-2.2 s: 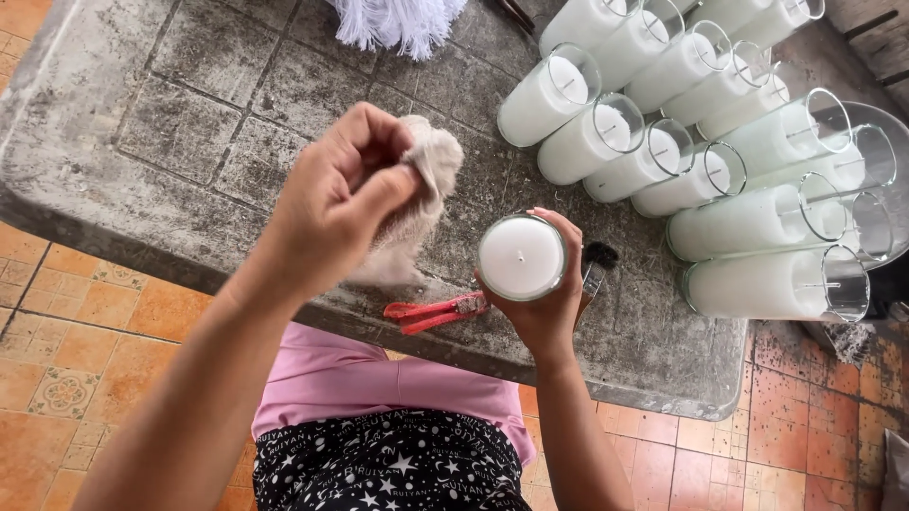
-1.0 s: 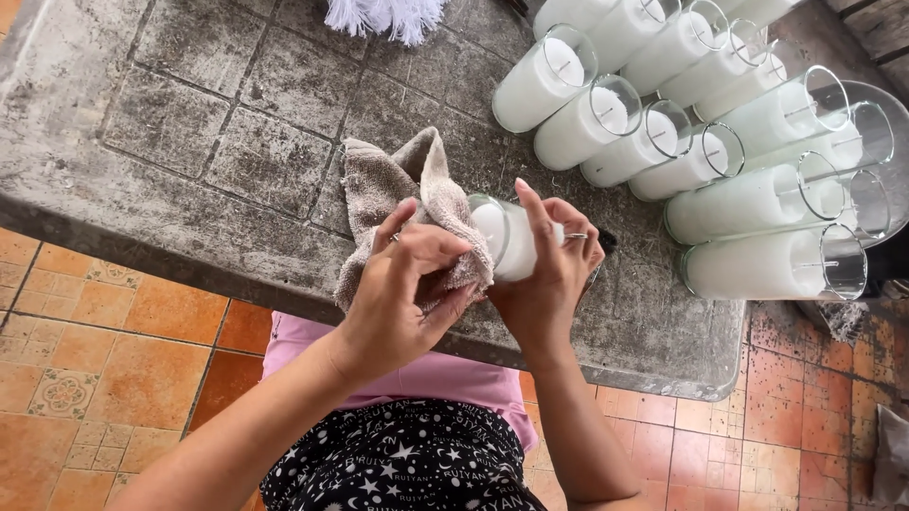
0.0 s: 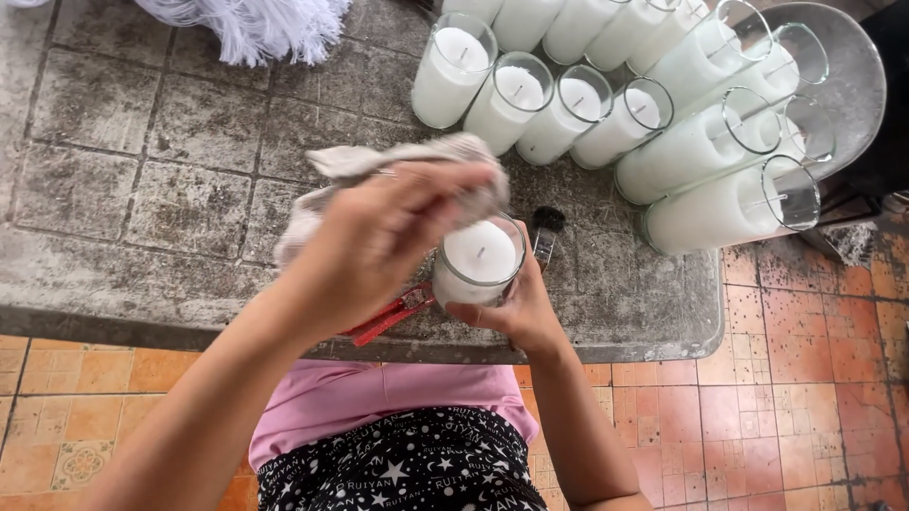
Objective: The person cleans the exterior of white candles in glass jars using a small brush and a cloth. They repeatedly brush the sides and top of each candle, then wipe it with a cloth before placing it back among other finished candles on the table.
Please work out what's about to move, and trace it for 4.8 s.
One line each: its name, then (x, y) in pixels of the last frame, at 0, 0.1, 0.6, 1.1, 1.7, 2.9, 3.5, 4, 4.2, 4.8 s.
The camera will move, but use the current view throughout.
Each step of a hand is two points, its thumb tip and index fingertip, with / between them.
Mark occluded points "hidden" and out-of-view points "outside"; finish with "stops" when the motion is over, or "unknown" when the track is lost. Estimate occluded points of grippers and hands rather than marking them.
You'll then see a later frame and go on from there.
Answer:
white candle in glass jar: (477, 261) (473, 266) (471, 257) (456, 280) (521, 268) (568, 265) (550, 277) (556, 261) (488, 217) (426, 180)
beige cloth: (391, 177) (365, 192) (341, 190) (360, 194) (396, 213) (344, 202) (344, 202) (304, 184) (299, 199) (299, 199)
left hand: (463, 221)/(487, 177) (454, 231)/(505, 182) (461, 165)/(468, 164) (443, 225)/(510, 198) (377, 204)/(378, 141) (509, 255)/(467, 251) (474, 267)/(495, 272) (371, 238)/(363, 220) (482, 281)/(461, 185) (470, 211)/(438, 168)
right hand: (454, 308)/(480, 223) (448, 311)/(482, 231) (451, 311)/(485, 233) (446, 326)/(471, 244) (476, 293)/(542, 228) (523, 285)/(593, 238) (491, 305)/(557, 251) (506, 308)/(572, 233) (448, 264)/(500, 174) (430, 256)/(455, 190)

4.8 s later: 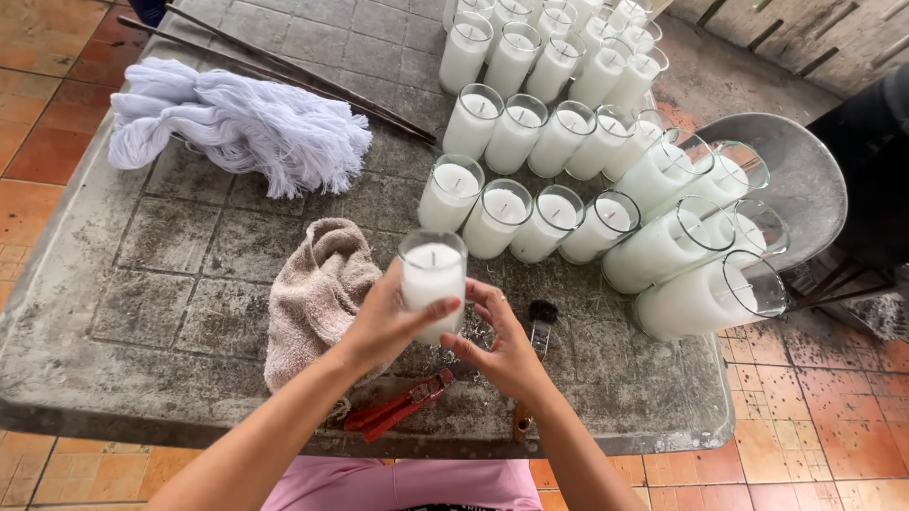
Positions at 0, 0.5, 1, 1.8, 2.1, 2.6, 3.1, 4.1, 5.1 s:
white candle in glass jar: (432, 281) (372, 207) (404, 205) (408, 203) (416, 202) (419, 192) stops
white candle in glass jar: (449, 196) (449, 196) (449, 196) (450, 184) (455, 183) (511, 125) (532, 349) (430, 300) (534, 347)
red utility knife: (402, 405) (402, 405) (402, 405) (402, 405) (402, 405) (402, 405) (402, 405) (402, 405) (432, 361)
small wooden-handled brush: (535, 355) (535, 355) (535, 355) (535, 355) (535, 355) (535, 355) (535, 355) (564, 343) (577, 336)
left hand: (469, 303)/(443, 267) (409, 201)/(366, 196) (435, 221)/(386, 187) (432, 236)/(389, 186) (431, 237)/(388, 189) (413, 230)/(388, 199) (525, 400)/(526, 333) (459, 315)/(428, 296) (438, 382)/(427, 348)
right hand: (438, 341)/(458, 284) (441, 211)/(468, 146) (433, 212)/(445, 128) (439, 219)/(448, 160) (447, 212)/(457, 161) (498, 178)/(545, 64) (541, 371)/(573, 285) (559, 384)/(549, 344) (564, 336)/(520, 326)

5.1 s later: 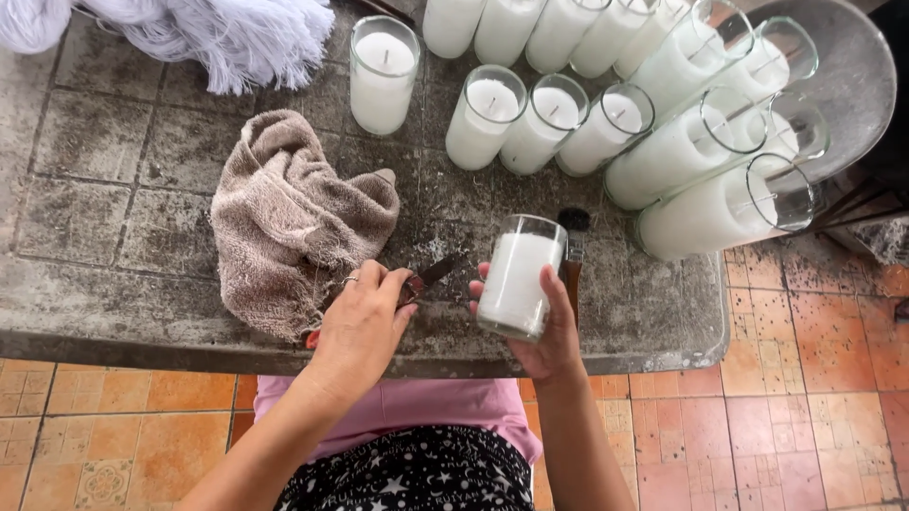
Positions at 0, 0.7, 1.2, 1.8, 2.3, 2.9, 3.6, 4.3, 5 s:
white candle in glass jar: (520, 277) (502, 280) (509, 276) (502, 276) (508, 255) (513, 266) (507, 285) (506, 304) (503, 305)
red utility knife: (398, 294) (392, 325) (395, 346) (400, 354) (408, 337) (402, 322) (422, 320) (437, 304) (435, 310)
left hand: (415, 313)/(404, 278) (434, 329)/(477, 294) (426, 352)/(485, 306) (429, 364)/(482, 320) (451, 338)/(451, 313) (440, 323)/(439, 297) (457, 324)/(458, 303) (466, 303)/(464, 278) (455, 309)/(467, 293)
right hand: (552, 265)/(507, 254) (550, 263)/(488, 249) (560, 257)/(493, 249) (548, 255)/(487, 250) (547, 246)/(516, 229) (553, 256)/(514, 231) (559, 259)/(486, 250) (561, 272)/(489, 258) (567, 280)/(483, 261)

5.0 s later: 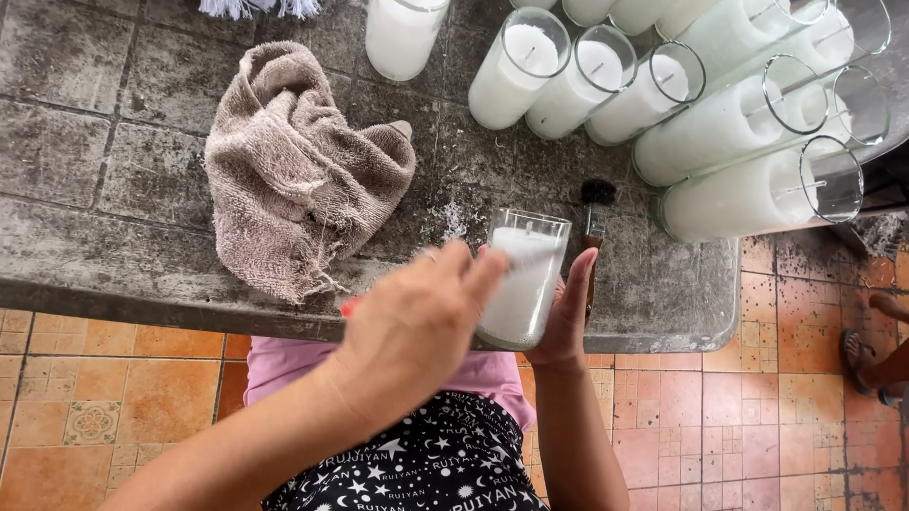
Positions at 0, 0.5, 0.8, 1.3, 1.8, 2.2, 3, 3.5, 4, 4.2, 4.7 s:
white candle in glass jar: (521, 280) (523, 282) (524, 283) (518, 289) (514, 298) (510, 297) (510, 294) (508, 288) (511, 286) (525, 273) (435, 316)
beige cloth: (298, 170) (298, 170) (298, 170) (298, 170) (298, 170) (298, 170) (298, 170) (298, 170) (298, 170) (298, 170) (264, 199)
red utility knife: (447, 281) (453, 275) (460, 278) (447, 268) (444, 266) (441, 278) (450, 274) (435, 272) (402, 230) (381, 269) hidden
left hand: (477, 284)/(491, 267) (481, 298)/(495, 255) (477, 286)/(500, 267) (484, 277)/(476, 245) (464, 280)/(482, 242) (508, 388)/(482, 254) (472, 288)/(488, 252) (469, 280)/(478, 250) (436, 234)/(431, 222) (438, 272)/(428, 247) (423, 269)/(419, 267)
right hand: (595, 258)/(501, 232) (547, 275)/(511, 241) (550, 273)/(513, 241) (555, 274)/(514, 251) (549, 272)/(500, 257) (544, 273)/(499, 258) (530, 278)/(503, 244) (537, 269)/(495, 253) (561, 253)/(488, 246) (562, 271)/(502, 238) (412, 309)/(434, 241)

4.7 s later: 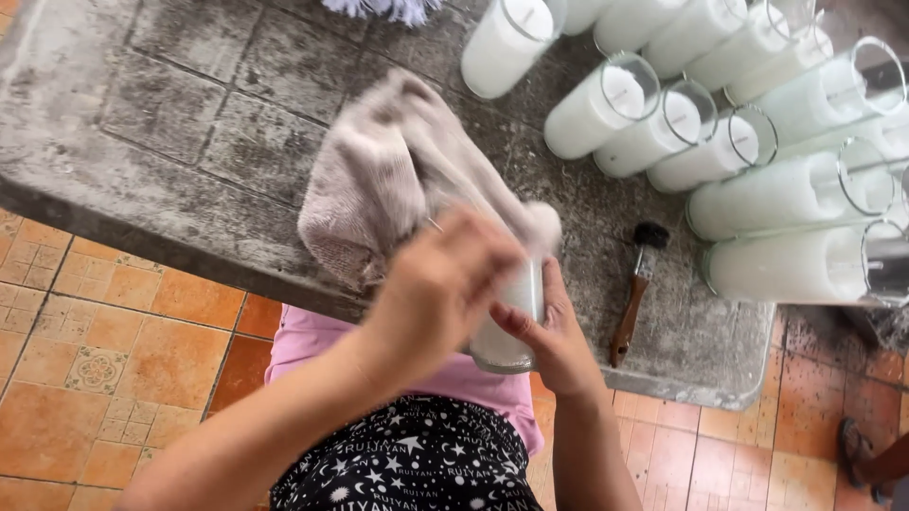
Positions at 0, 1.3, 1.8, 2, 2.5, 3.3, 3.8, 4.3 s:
white candle in glass jar: (511, 315) (495, 301) (518, 317) (554, 321) (594, 308) (630, 300) (622, 311) (619, 304)
beige cloth: (398, 177) (400, 187) (439, 186) (414, 175) (401, 192) stops
red utility knife: hidden hidden (435, 274) (435, 274) (507, 255) (438, 280) (483, 270) (535, 258)
left hand: (523, 268)/(521, 266) (459, 216)/(460, 225) (408, 163)/(411, 172) (463, 216)/(478, 198) (507, 266)/(512, 248) (521, 259)/(521, 260) (566, 255)/(539, 263) (550, 260)/(577, 231)
right hand: (497, 304)/(517, 246) (461, 323)/(526, 246) (532, 324)/(506, 266) (599, 316)/(521, 273) (648, 300)/(565, 277) (625, 321)/(634, 258) (575, 324)/(657, 280) (575, 322)/(643, 266)

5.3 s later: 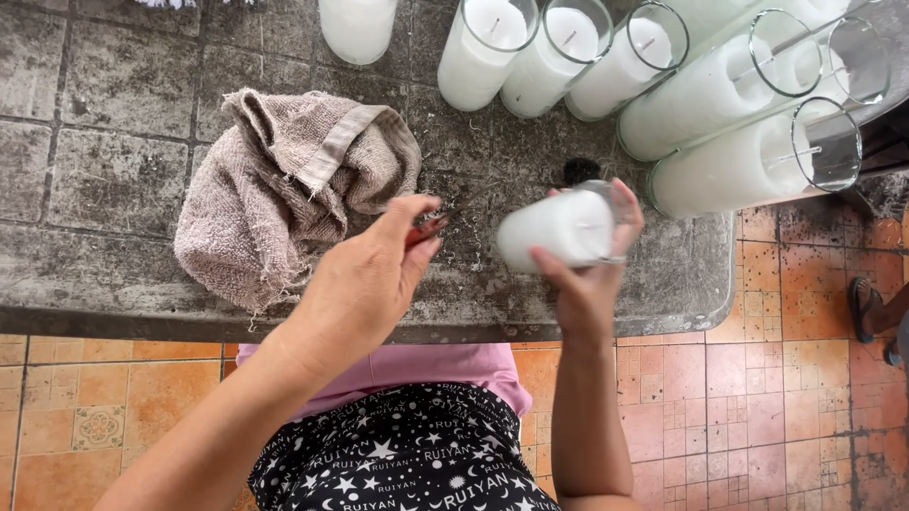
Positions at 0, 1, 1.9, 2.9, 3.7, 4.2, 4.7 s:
white candle in glass jar: (561, 231) (529, 273) (526, 277) (524, 276) (533, 250) (539, 207) (562, 197)
red utility knife: (422, 230) (417, 268) (412, 282) (417, 265) (457, 236) (494, 209) (507, 349)
left hand: (429, 240)/(435, 204) (457, 290)/(471, 238) (472, 307)/(472, 274) (472, 271)/(456, 259) (479, 293)/(477, 221) (491, 239)/(523, 175) (478, 379)/(534, 310)
right hand: (525, 248)/(620, 181) (492, 308)/(529, 230) (494, 312)/(524, 236) (491, 318)/(521, 232) (500, 293)/(539, 202) (581, 166)/(520, 150) (628, 162)/(507, 132)

